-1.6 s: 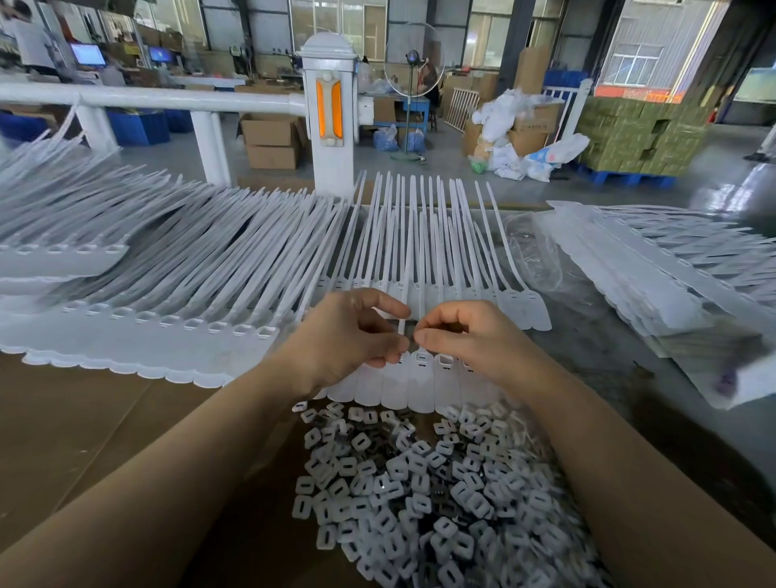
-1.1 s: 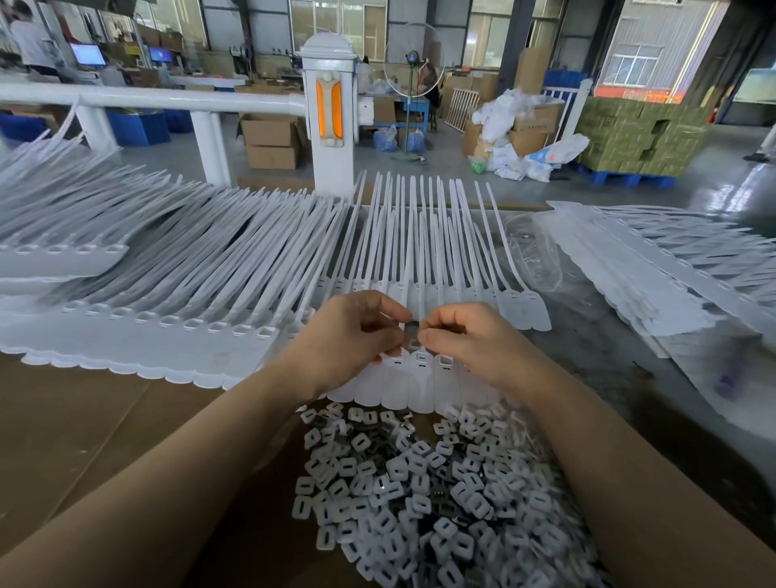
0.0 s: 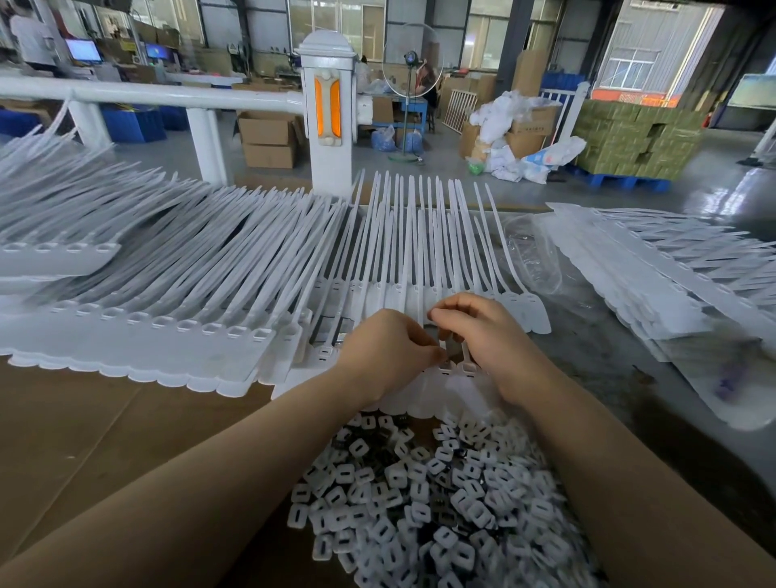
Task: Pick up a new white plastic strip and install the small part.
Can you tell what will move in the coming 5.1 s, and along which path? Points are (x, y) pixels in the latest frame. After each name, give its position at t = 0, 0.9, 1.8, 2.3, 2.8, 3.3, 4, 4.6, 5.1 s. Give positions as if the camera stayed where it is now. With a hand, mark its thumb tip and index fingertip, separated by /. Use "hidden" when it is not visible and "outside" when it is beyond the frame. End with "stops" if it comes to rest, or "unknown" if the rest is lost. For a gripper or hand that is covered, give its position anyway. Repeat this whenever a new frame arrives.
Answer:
white plastic strip of seal ties: (410, 379) (418, 382) (416, 388) (405, 324) (404, 371) (404, 371) (412, 382) (414, 384) (428, 384)
left hand: (449, 348)/(440, 350) (437, 355)/(455, 356) (446, 373)/(458, 371) (454, 412)/(462, 410) (412, 324)/(412, 317) (410, 324)/(414, 326) (444, 341)/(439, 354) (444, 349)/(441, 350) (437, 362)/(465, 360)
right hand: (430, 309)/(425, 315) (433, 306)/(426, 312) (435, 306)/(429, 313) (435, 305)/(430, 315) (424, 332)/(416, 323) (419, 317)/(419, 317) (436, 308)/(427, 308) stops

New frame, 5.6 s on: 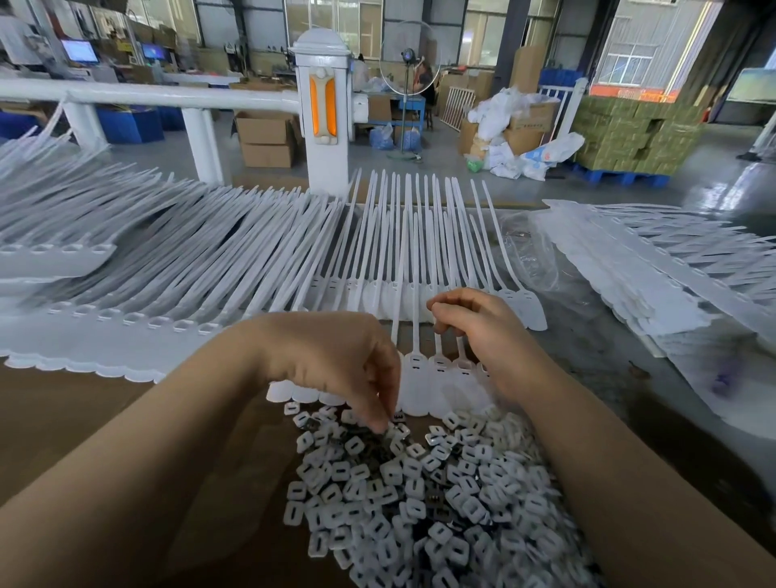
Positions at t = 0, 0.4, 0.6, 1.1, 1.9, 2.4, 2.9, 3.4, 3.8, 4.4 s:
small metal clip: hidden hidden hidden hidden (421, 323) (419, 327) (424, 325) (452, 342) (458, 354) (458, 355)
left hand: (392, 425)/(393, 414) (393, 442)/(384, 438) (403, 457)/(393, 434) (405, 460)/(408, 434) (419, 344)/(417, 339) (412, 330)/(418, 324) (417, 341)/(415, 327) (417, 354)/(399, 342) (414, 358)/(398, 346) (413, 358)/(400, 349)
right hand: (433, 304)/(427, 304) (433, 302)/(426, 303) (435, 303)/(427, 304) (435, 302)/(427, 305) (420, 308)/(416, 310) (422, 316)/(418, 318) (426, 317)/(423, 320) (448, 336)/(452, 345) (458, 346)/(460, 356) (457, 347)/(462, 360)

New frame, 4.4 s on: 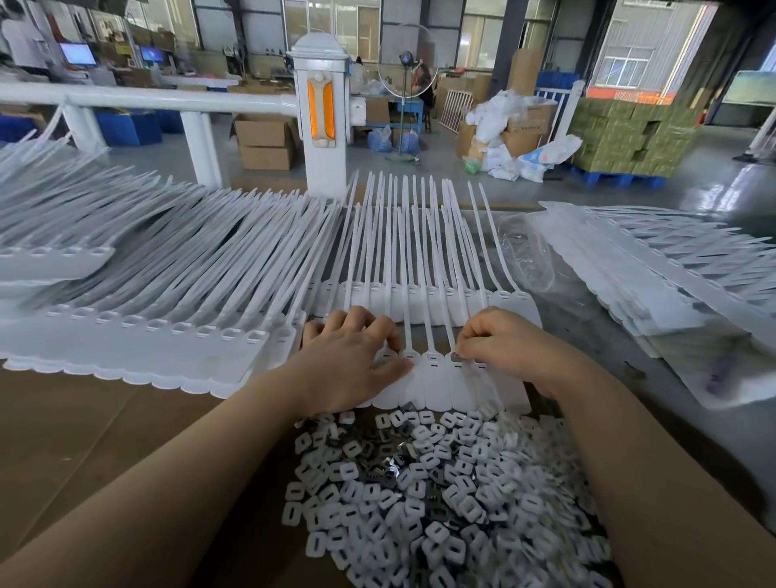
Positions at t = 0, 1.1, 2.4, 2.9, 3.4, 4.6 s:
white plastic strip of seal ties: (413, 373) (410, 336) (414, 380) (414, 373) stops
small metal clip: hidden hidden (400, 364) (419, 332) (417, 330) (476, 346)
left hand: (412, 359)/(399, 350) (406, 362)/(398, 345) (406, 352)/(399, 340) (419, 339)/(416, 333) (412, 330)/(412, 336) (429, 372)/(420, 352)
right hand: (455, 348)/(460, 361) (393, 420)/(386, 413) (398, 362)/(399, 359) (422, 334)/(424, 324) (428, 322)/(420, 325) (472, 342)/(473, 347)

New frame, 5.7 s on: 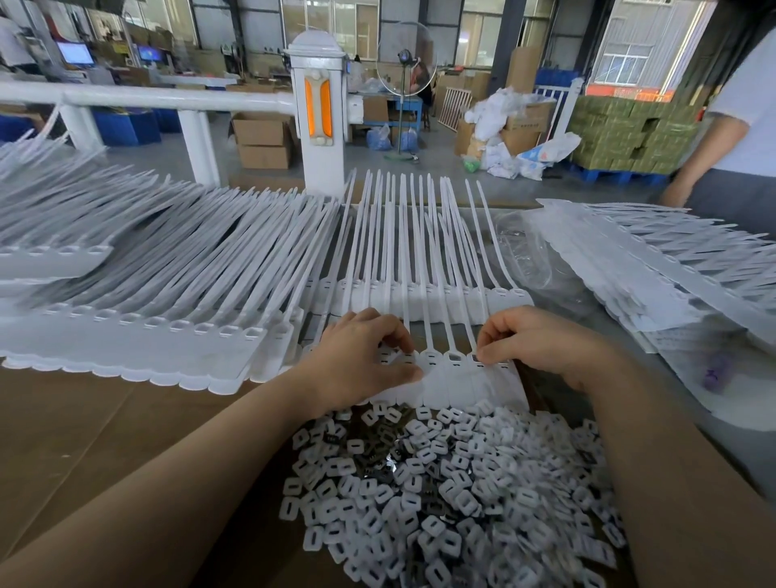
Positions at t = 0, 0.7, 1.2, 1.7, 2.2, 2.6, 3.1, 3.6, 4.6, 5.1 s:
white plastic strip of seal ties: (413, 371) (408, 328) (407, 328) (408, 332) (412, 369) (412, 370) (411, 369) (412, 369) (431, 375) (393, 372)
small metal clip: hidden hidden hidden (354, 454) (452, 338) (449, 352) (454, 355) (456, 354) hidden hidden
left hand: (424, 369)/(415, 348) (403, 348)/(413, 346) (399, 346)/(408, 343) (398, 347)/(409, 347) (413, 357)/(413, 355) (420, 361)/(412, 356) (417, 360)/(411, 354) (420, 359)/(413, 353) (428, 359)/(469, 340) (386, 340)/(418, 320)
right hand: (476, 359)/(477, 358) (385, 433)/(368, 427) (359, 431)/(355, 423) (353, 446)/(348, 438) (453, 334)/(448, 330) (450, 346)/(445, 349) (449, 348)/(451, 352) (453, 346)/(457, 349) (456, 328)/(462, 353) (402, 403)/(396, 396)

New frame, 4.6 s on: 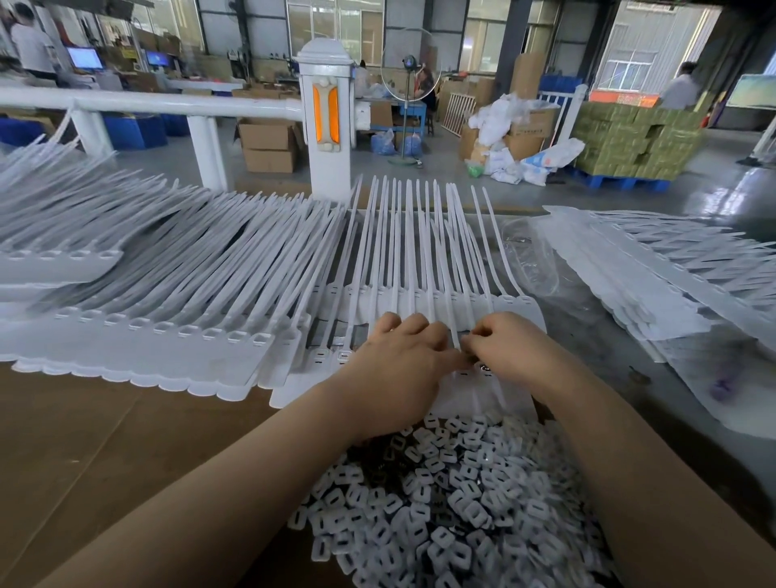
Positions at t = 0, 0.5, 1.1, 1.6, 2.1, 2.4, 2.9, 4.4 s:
white plastic strip of seal ties: (439, 383) (401, 380) (419, 385) (420, 377) (424, 387) (423, 390) (424, 390) (423, 375)
small white plastic cap: hidden (412, 412) (412, 373) (435, 329) (481, 355) hidden hidden hidden
left hand: (437, 367)/(477, 349) (395, 348)/(426, 328) (418, 344)/(435, 338) (435, 332)/(432, 335) (482, 346)/(471, 353) (492, 352)/(473, 360) (490, 354)/(473, 359) (398, 436)/(400, 403)
right hand: (463, 336)/(470, 361) (411, 412)/(405, 405) (406, 368)/(405, 370) (439, 331)/(433, 333) (484, 299)/(477, 300) (484, 298)/(480, 297) (487, 298)/(481, 297) (516, 303)/(512, 299)

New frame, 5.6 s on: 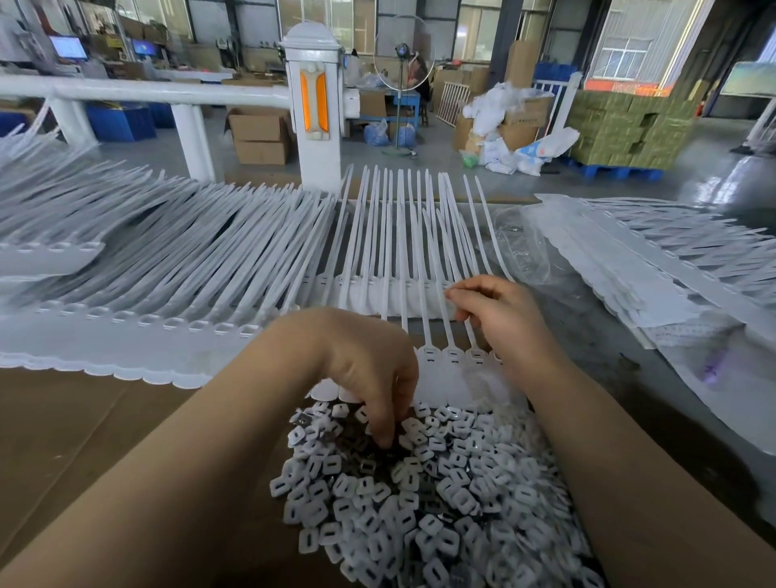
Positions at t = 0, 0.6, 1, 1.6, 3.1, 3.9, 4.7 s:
white plastic strip of seal ties: (420, 366) (420, 366) (420, 366) (420, 366) (412, 375) (412, 376) (444, 374)
small metal clip: hidden (423, 318) (420, 311) (429, 312) (499, 354) (501, 356) hidden
left hand: (396, 442)/(401, 417) (422, 320)/(423, 319) (418, 315)/(415, 304) (428, 309)/(430, 312) (445, 363)/(439, 344) (447, 364)/(443, 344) (437, 421)/(433, 412)
right hand: (452, 290)/(446, 292) (445, 295)/(439, 290) (421, 313)/(420, 305) (429, 311)/(430, 317) (494, 356)/(502, 357) (472, 338)/(474, 333) (455, 343)/(454, 343)

